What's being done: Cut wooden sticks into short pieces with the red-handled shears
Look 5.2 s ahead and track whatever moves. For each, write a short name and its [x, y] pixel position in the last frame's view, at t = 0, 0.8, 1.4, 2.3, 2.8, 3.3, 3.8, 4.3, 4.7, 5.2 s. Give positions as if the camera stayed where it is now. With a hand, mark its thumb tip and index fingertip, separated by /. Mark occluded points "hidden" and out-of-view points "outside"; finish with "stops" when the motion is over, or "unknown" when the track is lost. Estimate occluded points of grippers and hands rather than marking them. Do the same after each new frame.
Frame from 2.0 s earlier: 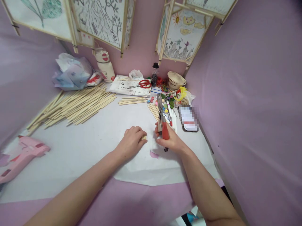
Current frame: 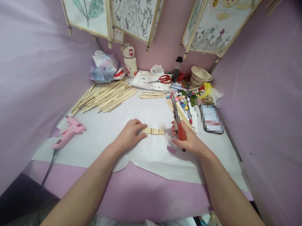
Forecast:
row of short wooden stick pieces: [153, 131] [153, 131] [153, 131] [153, 131] [153, 131] [153, 131] [153, 131] [161, 131] [158, 131] [154, 131]
left hand: [147, 134]/[148, 127] [143, 134]/[146, 125] [147, 134]/[148, 127] [145, 133]/[147, 128] [145, 133]/[147, 128] [144, 134]/[146, 128] [146, 134]/[147, 126] [160, 149]/[163, 130] [165, 154]/[168, 133] [142, 128]/[146, 124]

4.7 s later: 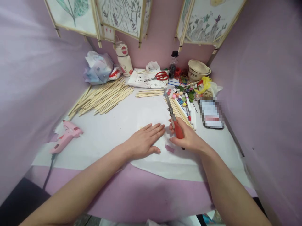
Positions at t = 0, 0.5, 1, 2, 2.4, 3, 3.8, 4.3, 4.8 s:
left hand: [163, 154]/[166, 131] [139, 128]/[142, 124] [139, 132]/[142, 128] [140, 133]/[144, 128] [144, 134]/[147, 128] [143, 133]/[146, 128] [145, 133]/[149, 128] [149, 134]/[152, 127] [149, 134]/[153, 127]

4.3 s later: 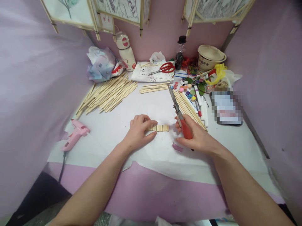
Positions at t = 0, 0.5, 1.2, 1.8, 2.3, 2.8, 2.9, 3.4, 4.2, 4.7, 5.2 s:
red-handled shears: [181, 117] [180, 117] [179, 117] [180, 116] [180, 118] [171, 133] [171, 133] [169, 133] [153, 114] [143, 75] [144, 77]
row of short wooden stick pieces: [159, 128] [159, 127] [161, 128] [162, 127] [153, 128] stops
left hand: [154, 132]/[157, 124] [155, 132]/[158, 124] [159, 132]/[161, 124] [162, 132]/[165, 125] [152, 129]/[154, 123] [184, 165]/[172, 126] [183, 164]/[172, 128] [183, 160]/[174, 134] [162, 131]/[147, 102] [142, 81]/[136, 64] unknown
right hand: [178, 139]/[175, 121] [178, 139]/[176, 121] [178, 138]/[176, 122] [179, 138]/[177, 122] [178, 137]/[177, 119] [166, 164]/[168, 118] [166, 163]/[169, 117] [169, 166]/[169, 117] [169, 160]/[182, 112] [197, 122]/[209, 98] [193, 122]/[194, 107]

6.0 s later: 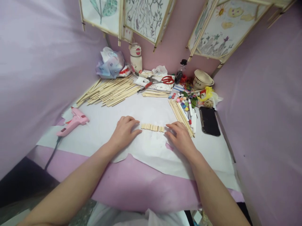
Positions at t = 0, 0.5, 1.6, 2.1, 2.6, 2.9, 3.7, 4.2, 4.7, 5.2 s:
row of short wooden stick pieces: [153, 127] [152, 128] [154, 128] [154, 126] [155, 114] [157, 105] [158, 102] [158, 100] [163, 95] [163, 95]
left hand: [142, 130]/[141, 123] [143, 130]/[142, 126] [151, 129]/[150, 130] [153, 127]/[153, 128] [155, 116]/[156, 116] [156, 106]/[156, 107] [153, 104]/[154, 103] [158, 102]/[158, 104] [162, 97]/[164, 98] [158, 97]/[162, 96]
right hand: [167, 132]/[165, 127] [163, 132]/[164, 131] [155, 132]/[156, 129] [156, 127]/[155, 128] [157, 115]/[156, 118] [158, 106]/[158, 108] [163, 106]/[162, 104] [160, 103]/[160, 104] [164, 96]/[162, 96] [169, 98]/[165, 96]

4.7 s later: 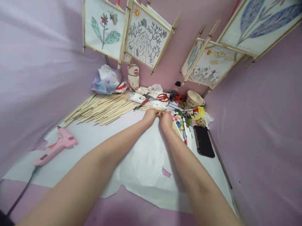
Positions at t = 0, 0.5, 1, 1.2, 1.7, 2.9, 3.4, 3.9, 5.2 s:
small bunch of wooden sticks: hidden hidden hidden hidden hidden [110, 120] [123, 124] [155, 160] hidden
left hand: [158, 116]/[160, 116] [154, 115]/[159, 114] [150, 126]/[156, 122] [144, 135]/[150, 132] [125, 114]/[125, 112] [108, 123]/[106, 123] [126, 127]/[125, 130] [159, 166]/[157, 167] [120, 104]/[117, 101]
right hand: [161, 115]/[159, 114] [165, 117]/[162, 114] [168, 136]/[164, 134] [173, 141]/[169, 137] [167, 146]/[164, 142] [167, 149]/[165, 144] [168, 149]/[164, 145] [163, 157]/[157, 145] [163, 153]/[159, 151]

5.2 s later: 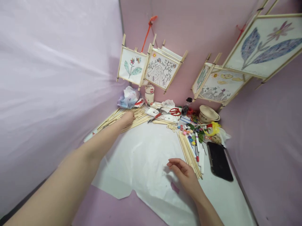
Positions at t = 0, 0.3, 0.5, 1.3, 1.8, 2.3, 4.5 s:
red-handled shears: [159, 114] [159, 114] [159, 114] [159, 114] [159, 114] [159, 114] [167, 117]
small bunch of wooden sticks: hidden [137, 117] [152, 146] [168, 179] [170, 169] [175, 166] [153, 154]
thin wooden stick: hidden hidden hidden hidden [166, 172] [130, 144] [130, 144]
left hand: [138, 116]/[136, 114] [142, 117]/[142, 120] [154, 146]/[153, 151] [172, 180]/[174, 183] [172, 176]/[174, 181] [149, 150]/[149, 141] [156, 157]/[156, 158]
right hand: [172, 164]/[169, 162] [171, 165]/[168, 163] [171, 164]/[168, 162] [169, 167]/[161, 167] [170, 169]/[170, 171] [175, 164]/[176, 166] [165, 122]/[167, 128]

